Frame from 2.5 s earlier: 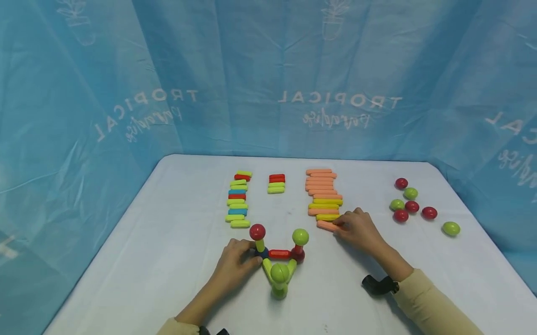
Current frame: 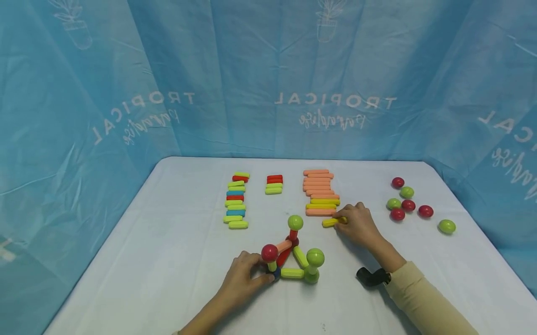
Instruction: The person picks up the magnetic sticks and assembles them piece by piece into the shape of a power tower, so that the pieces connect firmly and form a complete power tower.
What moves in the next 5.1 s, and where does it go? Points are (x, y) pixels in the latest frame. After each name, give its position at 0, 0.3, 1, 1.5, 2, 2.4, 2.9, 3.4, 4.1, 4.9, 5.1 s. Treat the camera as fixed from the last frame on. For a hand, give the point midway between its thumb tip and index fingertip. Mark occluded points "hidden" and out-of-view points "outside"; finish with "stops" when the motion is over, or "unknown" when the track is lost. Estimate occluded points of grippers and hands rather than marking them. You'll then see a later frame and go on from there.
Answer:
magnetic stick-and-ball tower: (293, 255) (297, 252) (298, 249) (299, 249) (306, 252) (307, 252) (305, 253) (285, 250) (291, 251) stops
long orange magnetic stick: (283, 248) (287, 243) (290, 240) (290, 241) (294, 247) (294, 246) (293, 248) (278, 260) (285, 262) stops
long yellow magnetic stick: (335, 221) (328, 228) (305, 234) (308, 243) (313, 243) (313, 243) (312, 243) (282, 240) (287, 241) stops
long orange magnetic stick: (321, 212) (321, 212) (321, 212) (321, 212) (321, 212) (320, 213) (324, 214) (326, 217) (316, 248) (305, 248) (304, 248)
left hand: (266, 270) (269, 266) (272, 262) (271, 263) (279, 270) (282, 237) (287, 238) (259, 254) (264, 257) stops
right hand: (328, 221) (322, 229) (300, 235) (306, 238) (317, 213) (316, 215) (319, 216) (321, 218) (308, 247) (298, 251) (300, 246)

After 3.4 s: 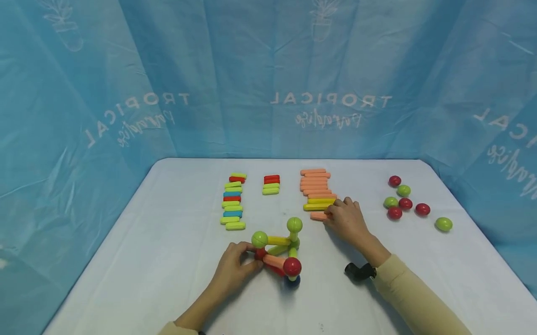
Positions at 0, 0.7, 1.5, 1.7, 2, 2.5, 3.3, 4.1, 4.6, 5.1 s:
long orange magnetic stick: (323, 217) (313, 249) (302, 249) (301, 248) (289, 251) (289, 253) (293, 254) (298, 250) (298, 250) (288, 245)
short lime magnetic stick: (271, 191) (271, 191) (271, 191) (271, 191) (271, 191) (271, 191) (276, 192) (285, 226) (284, 231) (271, 233)
right hand: (318, 218) (305, 247) (295, 252) (297, 246) (287, 217) (263, 189) (272, 192) (280, 225) (279, 230) (275, 203)

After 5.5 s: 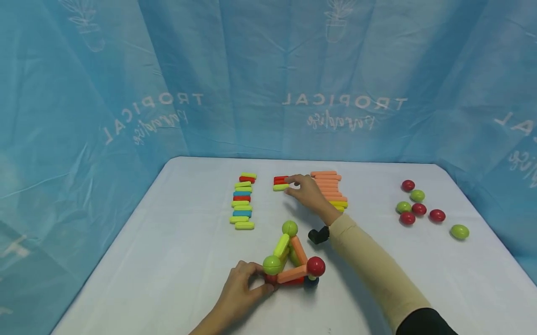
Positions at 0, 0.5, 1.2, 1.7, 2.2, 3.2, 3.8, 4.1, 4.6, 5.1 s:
magnetic stick-and-ball tower: (291, 262) (301, 265) (301, 266) (295, 263) (295, 264) (296, 264) (290, 265) (289, 265) (287, 261) (292, 247)
long orange magnetic stick: (293, 274) (307, 279) (307, 279) (306, 273) (309, 267) (308, 264) (302, 265) (302, 264) (299, 262) (301, 254)
long yellow magnetic stick: (284, 260) hidden hidden hidden (282, 273) (285, 272) (280, 276) (279, 275) (277, 270) hidden
long orange magnetic stick: (300, 252) (307, 255) (306, 255) (298, 253) (295, 252) (297, 252) (290, 254) (289, 254) (289, 251) hidden
short lime magnetic stick: (282, 246) (290, 254) (290, 254) (284, 259) (284, 260) (286, 259) (282, 263) (281, 263) (278, 256) (282, 239)
short lime magnetic stick: (281, 187) (282, 189) (289, 195) (299, 196) (302, 233) (295, 243) (288, 244) (286, 243) (286, 238) (290, 226)
short red magnetic stick: (281, 182) (281, 182) (281, 182) (281, 182) (281, 182) (281, 182) (281, 182) (282, 183) (288, 187) (303, 228)
left hand: (266, 279) (274, 286) (280, 247) (270, 252) (267, 255) (269, 256) (262, 263) (261, 263) (261, 255) (270, 238)
right hand: (280, 186) (276, 189) (283, 194) (291, 199) (294, 234) (286, 228) (274, 182) (277, 185) (283, 191) (294, 229)

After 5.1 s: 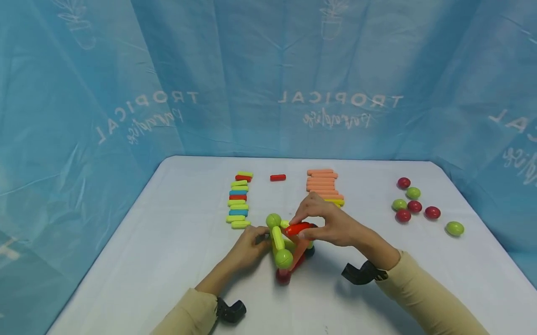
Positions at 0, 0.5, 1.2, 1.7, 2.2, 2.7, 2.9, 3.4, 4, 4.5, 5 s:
magnetic stick-and-ball tower: (289, 246) (292, 243) (294, 243) (294, 242) (291, 244) (294, 265) (295, 272) (294, 272) (294, 270) stops
long orange magnetic stick: hidden hidden hidden hidden (293, 234) (293, 253) (294, 260) (293, 260) (293, 260) (291, 256) (290, 256)
short lime magnetic stick: (278, 238) (281, 234) (283, 233) (282, 233) (281, 236) (287, 265) (289, 273) (289, 274) (289, 272) (283, 267) (283, 267)
short lime magnetic stick: (286, 225) (293, 221) (295, 222) (295, 221) (293, 223) (291, 243) (291, 250) (290, 251) (290, 249) stops
short red magnetic stick: (298, 229) (303, 239) (306, 237) (305, 240) (303, 241) (308, 258) (308, 263) (308, 264) (307, 262) stops
short red magnetic stick: (278, 178) (278, 178) (278, 178) (278, 178) (278, 178) (278, 178) (278, 178) (278, 178) (282, 169) (308, 224) (309, 229)
left hand: (266, 237) (270, 232) (272, 232) (272, 232) (269, 236) (265, 264) (266, 273) (264, 275) (264, 272) (262, 265) (263, 265)
right hand: (290, 229) (294, 240) (296, 240) (294, 242) (303, 226) (296, 191) (282, 179) (273, 177) (280, 175) (302, 225) (303, 231)

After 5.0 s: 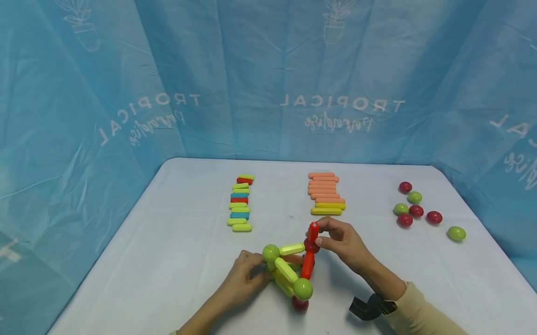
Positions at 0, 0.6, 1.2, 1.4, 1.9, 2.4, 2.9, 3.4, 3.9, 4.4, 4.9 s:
magnetic stick-and-ball tower: (294, 273) (272, 277) (262, 280) (262, 279) (275, 267) (285, 265) (285, 265) (276, 265) (249, 277) (257, 281) (264, 273)
long yellow magnetic stick: (284, 283) (263, 289) (253, 292) (253, 291) (264, 277) (265, 276) (266, 276) (267, 275) (249, 291) (261, 293) (267, 286)
long orange magnetic stick: (293, 260) (270, 265) (260, 267) (260, 267) (275, 255) (285, 252) (285, 253) (276, 254) (244, 267) (249, 273) (257, 264)
short lime magnetic stick: (286, 271) (263, 280) (252, 281) (253, 280) (264, 264) (274, 258) (273, 260) (267, 264) (248, 281) (259, 285) (267, 275)
short lime magnetic stick: (292, 249) (266, 256) (255, 257) (256, 257) (273, 244) (285, 242) (285, 243) (272, 242) (238, 260) (244, 267) (252, 260)
short red magnetic stick: (307, 266) (284, 269) (273, 271) (274, 270) (286, 263) (295, 261) (295, 262) (288, 257) (260, 260) (265, 262) (273, 255)
short red magnetic stick: (313, 233) (284, 234) (272, 237) (273, 236) (294, 230) (306, 231) (305, 233) (292, 227) (247, 232) (248, 237) (255, 230)
short lime magnetic stick: (242, 228) (242, 228) (242, 228) (244, 227) (266, 210) (268, 223) (264, 228) (252, 237) (220, 271) (231, 280) (241, 271)
short lime magnetic stick: (237, 221) (237, 221) (237, 221) (237, 221) (237, 221) (237, 221) (237, 221) (237, 221) (236, 222) (245, 224) (284, 211)
left hand: (265, 268) (247, 278) (236, 278) (236, 278) (248, 262) (258, 255) (259, 254) (248, 263) (228, 290) (235, 301) (243, 295)
right hand: (306, 234) (251, 216) (241, 228) (244, 225) (263, 207) (264, 217) (257, 228) (256, 202) (232, 220) (243, 223) (278, 211)

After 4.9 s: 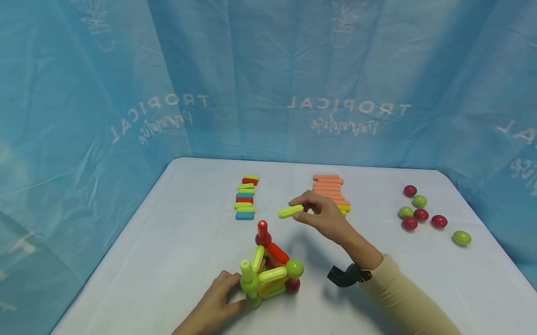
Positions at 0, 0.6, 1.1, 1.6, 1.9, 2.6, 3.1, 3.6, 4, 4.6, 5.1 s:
magnetic stick-and-ball tower: (269, 272) (272, 269) (274, 267) (275, 267) (279, 262) (300, 244) (304, 241) stops
long yellow magnetic stick: (273, 285) (275, 282) (276, 279) (277, 278) (282, 272) (301, 255) (304, 251) stops
short lime magnetic stick: (273, 274) (274, 270) (276, 267) (276, 267) (282, 261) (301, 245) (305, 240) stops
short lime magnetic stick: (258, 259) (260, 254) (263, 252) (263, 251) (269, 246) (291, 228) (295, 225) stops
short red magnetic stick: (279, 254) (281, 250) (282, 248) (283, 247) (288, 243) (310, 229) (314, 226) stops
short red magnetic stick: (263, 229) (265, 225) (268, 223) (268, 223) (274, 218) (300, 204) (304, 201) stops
short lime magnetic stick: (247, 270) (249, 264) (251, 261) (251, 261) (258, 255) (279, 232) (284, 227) stops
short lime magnetic stick: (290, 211) (310, 252) (301, 252) (298, 251) (303, 246) (323, 233) (328, 229) stops
red magnetic ball: (409, 223) (409, 223) (409, 223) (409, 223) (410, 224) (410, 224) (398, 217) (319, 189) (308, 185) stops
left hand: (248, 293) (249, 289) (251, 286) (253, 285) (257, 280) (273, 259) (277, 255) stops
right hand: (285, 211) (301, 249) (290, 249) (307, 236) (373, 208) (404, 222) (390, 214) (313, 189) (303, 186) (379, 184) (430, 213)

